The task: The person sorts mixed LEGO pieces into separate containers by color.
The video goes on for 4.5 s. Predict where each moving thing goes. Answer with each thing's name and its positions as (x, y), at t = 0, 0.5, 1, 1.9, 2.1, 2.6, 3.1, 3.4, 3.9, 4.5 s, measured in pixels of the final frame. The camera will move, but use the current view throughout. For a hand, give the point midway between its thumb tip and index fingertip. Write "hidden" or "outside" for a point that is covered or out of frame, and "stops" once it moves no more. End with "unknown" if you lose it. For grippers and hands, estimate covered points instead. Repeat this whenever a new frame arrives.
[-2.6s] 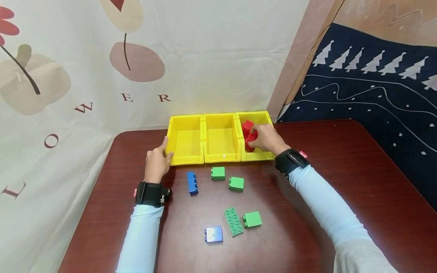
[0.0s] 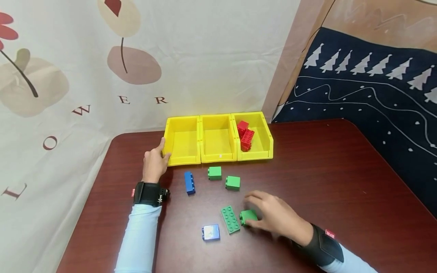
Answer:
square green LEGO brick: (249, 217) (248, 217) (248, 217) (249, 217) (250, 208) (233, 156) (216, 129) (214, 125) (211, 133) (213, 138)
right hand: (246, 213) (248, 222) (248, 222) (248, 222) (250, 213) (233, 161) (216, 129) (213, 125) (213, 132) (214, 137)

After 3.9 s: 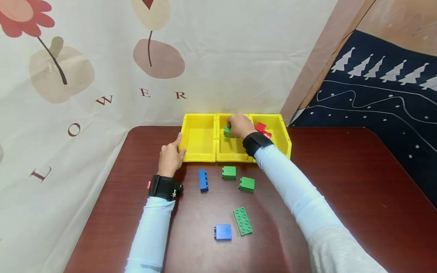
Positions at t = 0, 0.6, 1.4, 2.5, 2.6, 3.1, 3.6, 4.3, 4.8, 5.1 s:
square green LEGO brick: (247, 184) (247, 184) (247, 184) (247, 184) (247, 184) (247, 183) (246, 184) (247, 184) (247, 183) (245, 164)
right hand: (230, 131) (230, 136) (230, 136) (245, 176) (246, 180) (249, 188) (248, 189) (249, 189) (248, 187) (246, 168)

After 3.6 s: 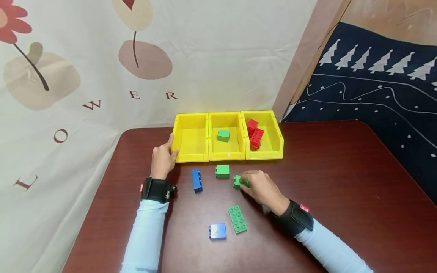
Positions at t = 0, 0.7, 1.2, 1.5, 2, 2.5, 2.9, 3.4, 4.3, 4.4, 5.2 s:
square green LEGO brick: (240, 182) (240, 182) (240, 180) (237, 161) (225, 126) (221, 128) (222, 131) (222, 131) (223, 127) stops
right hand: (241, 187) (242, 187) (241, 184) (238, 166) (226, 127) (225, 129) (227, 133) (226, 132) (228, 159) (227, 165) (226, 175)

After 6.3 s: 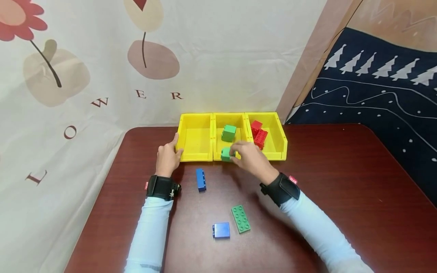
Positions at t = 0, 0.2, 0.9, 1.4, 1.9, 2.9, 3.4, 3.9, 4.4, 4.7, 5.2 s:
square green LEGO brick: (227, 155) (227, 142) stops
flat green LEGO plate: (241, 218) (241, 218) (241, 218) (241, 218) (241, 218) (241, 218) (241, 220) (241, 216) (239, 216) (239, 206) (231, 138)
right hand: (231, 159) (231, 146) (229, 141) (232, 140) (232, 139) (238, 170) (238, 216) (238, 222) (240, 219) (240, 207) (231, 142)

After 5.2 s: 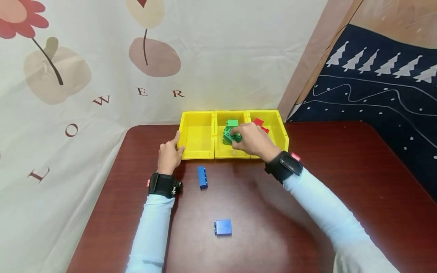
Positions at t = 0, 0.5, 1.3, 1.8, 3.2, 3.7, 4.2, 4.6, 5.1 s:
square blue LEGO brick: (223, 227) (223, 227) (223, 227) (223, 227) (222, 227) (221, 223) (205, 145) (193, 135) (198, 139)
right hand: (233, 140) (226, 135) (228, 134) (227, 161) (226, 236) (223, 228) (204, 151) (195, 137) (200, 138)

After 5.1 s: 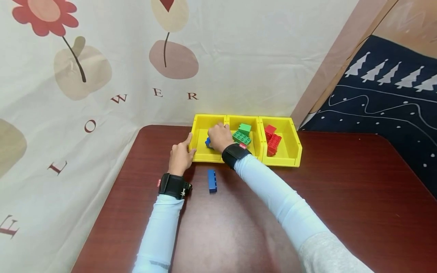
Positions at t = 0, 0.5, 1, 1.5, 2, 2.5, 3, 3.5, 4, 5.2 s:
long blue LEGO brick: (212, 180) (212, 180) (212, 180) (212, 180) (212, 180) (212, 180) (212, 180) (213, 180) (213, 180) (208, 137)
left hand: (194, 140) (194, 140) (194, 140) (194, 140) (194, 141) (191, 139) (214, 161) (221, 182) (219, 183) (217, 142)
right hand: (211, 141) (213, 141) (222, 145) (259, 163) (303, 146) stops

